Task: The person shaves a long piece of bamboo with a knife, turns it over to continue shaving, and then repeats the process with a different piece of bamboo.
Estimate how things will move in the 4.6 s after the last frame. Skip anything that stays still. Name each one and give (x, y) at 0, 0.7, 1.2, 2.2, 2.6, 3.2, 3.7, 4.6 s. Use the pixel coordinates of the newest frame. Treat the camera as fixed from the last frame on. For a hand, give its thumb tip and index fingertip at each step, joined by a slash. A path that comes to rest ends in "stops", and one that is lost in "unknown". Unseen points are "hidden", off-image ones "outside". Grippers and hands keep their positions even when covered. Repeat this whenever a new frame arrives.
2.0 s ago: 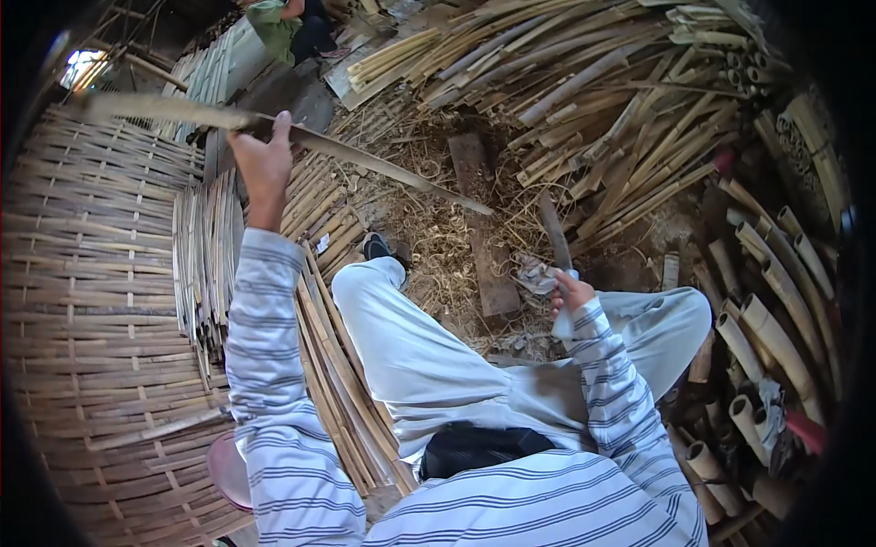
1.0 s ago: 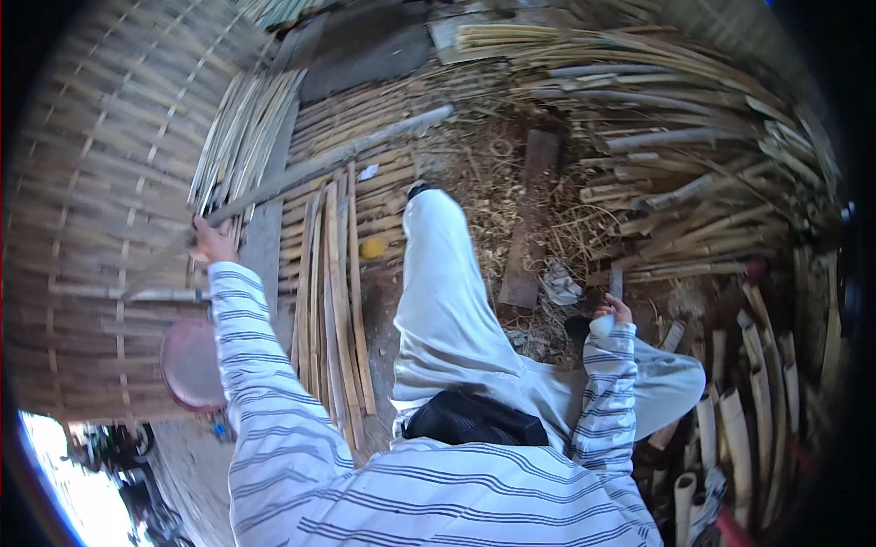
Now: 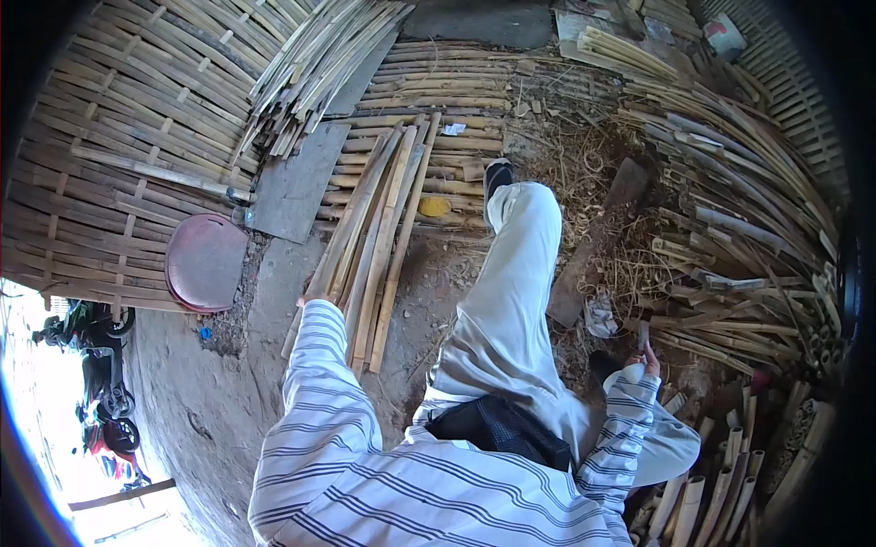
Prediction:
knife with pale handle: (643, 336) (760, 375) (770, 374) (785, 373) (799, 396) (782, 443) (772, 395) (775, 392)
narrow split bamboo strip: (342, 232) (348, 252) hidden hidden hidden hidden hidden hidden
left hand: (318, 284)/(315, 295) (351, 183)/(369, 198) unknown
right hand: (646, 342)/(644, 351) (726, 362)/(724, 362) unknown

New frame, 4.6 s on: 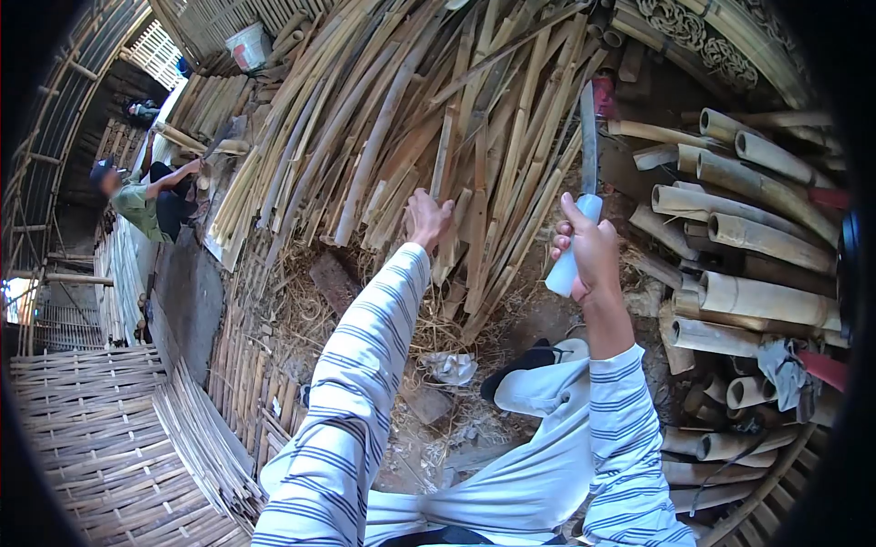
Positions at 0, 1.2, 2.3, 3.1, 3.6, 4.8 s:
knife with pale handle: (590, 171) (581, 174) (583, 184) (593, 213) (578, 231) (568, 238)
split bamboo strip with grey back: (381, 127) (378, 131) (379, 164) (362, 206) (354, 228) (342, 231)
left hand: (450, 203)/(423, 193) (354, 243)/(332, 221) (340, 332)/(335, 321) (325, 378)/(324, 367) (319, 410)/(303, 388) (306, 399)/(314, 399)
right hand: (568, 196)/(569, 216) (559, 195)/(562, 213) (558, 204)/(560, 219) (573, 218)/(576, 231) (564, 223)/(570, 237) (556, 230)/(562, 241)

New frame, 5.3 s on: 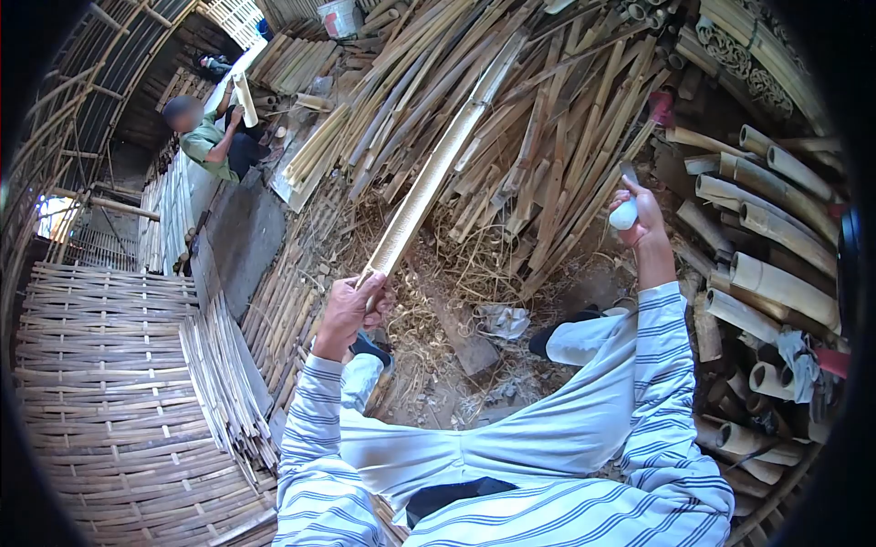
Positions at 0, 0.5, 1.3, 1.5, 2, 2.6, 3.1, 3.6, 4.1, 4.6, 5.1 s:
knife with pale handle: (628, 186) (622, 191) (603, 200) (599, 200) (595, 203) (592, 208) (592, 206) (567, 173) (550, 182) (549, 183) (541, 183)
split bamboo strip with grey back: (441, 161) (360, 218) (248, 305) (239, 313) (243, 339) (246, 328) (239, 336) (219, 333) (215, 313) (209, 299) (222, 292)
left hand: (380, 276)/(384, 291) (279, 330)/(317, 353) (152, 438)/(159, 455) (137, 437)/(139, 447) (102, 432)/(93, 430) (82, 347)/(90, 341) (89, 372)/(92, 342) (55, 332)/(61, 319) (40, 305)/(63, 279) (29, 286)/(50, 281) (36, 296)/(50, 290)
right hand: (625, 174)/(628, 184) (623, 177)/(625, 185) (600, 191)/(603, 200) (595, 192)/(598, 202) (591, 196)/(594, 204) (590, 199)/(592, 205) (586, 199)/(589, 208) (564, 199)/(568, 213) (554, 205)/(555, 223) (554, 207)/(555, 225) (549, 210)/(550, 233)

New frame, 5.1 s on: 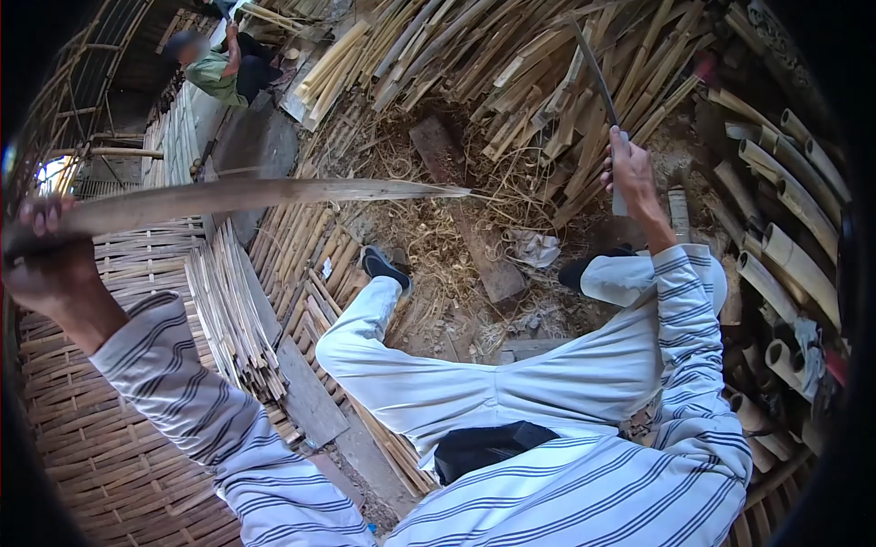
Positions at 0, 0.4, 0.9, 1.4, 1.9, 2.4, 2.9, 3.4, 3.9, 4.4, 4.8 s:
knife with pale handle: (606, 103) (453, 231) (373, 221) (404, 244) (441, 221) (440, 212) (368, 252) (351, 241) (402, 223) (465, 206) (482, 229)
split bamboo strip with grey back: (235, 196) (259, 212) (280, 246) (281, 266) (292, 270) (295, 281) (295, 278) (292, 281) (297, 279) (295, 274) (292, 274)
right hand: (615, 131)/(610, 155) (455, 237)/(460, 237) (427, 257)/(443, 280) (427, 260)/(442, 278) (440, 241)/(450, 262) (446, 243)/(458, 262) (412, 276)/(425, 278) (409, 268)/(424, 273) (439, 249)/(452, 256) (466, 231)/(476, 244) (485, 249)/(496, 258)

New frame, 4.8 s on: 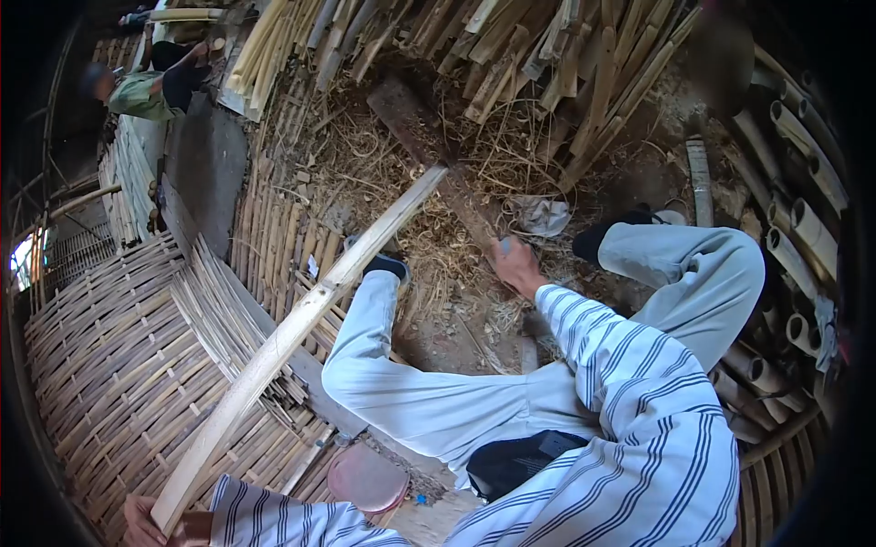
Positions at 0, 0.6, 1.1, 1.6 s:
knife with pale handle: (482, 215) (388, 232) (325, 289) (322, 317)
split bamboo strip with grey back: (276, 350) (277, 349) (275, 359) (261, 384)
right hand: (490, 241)/(504, 246) (436, 263)/(454, 259) (404, 319)/(426, 311) (388, 368)/(413, 353)

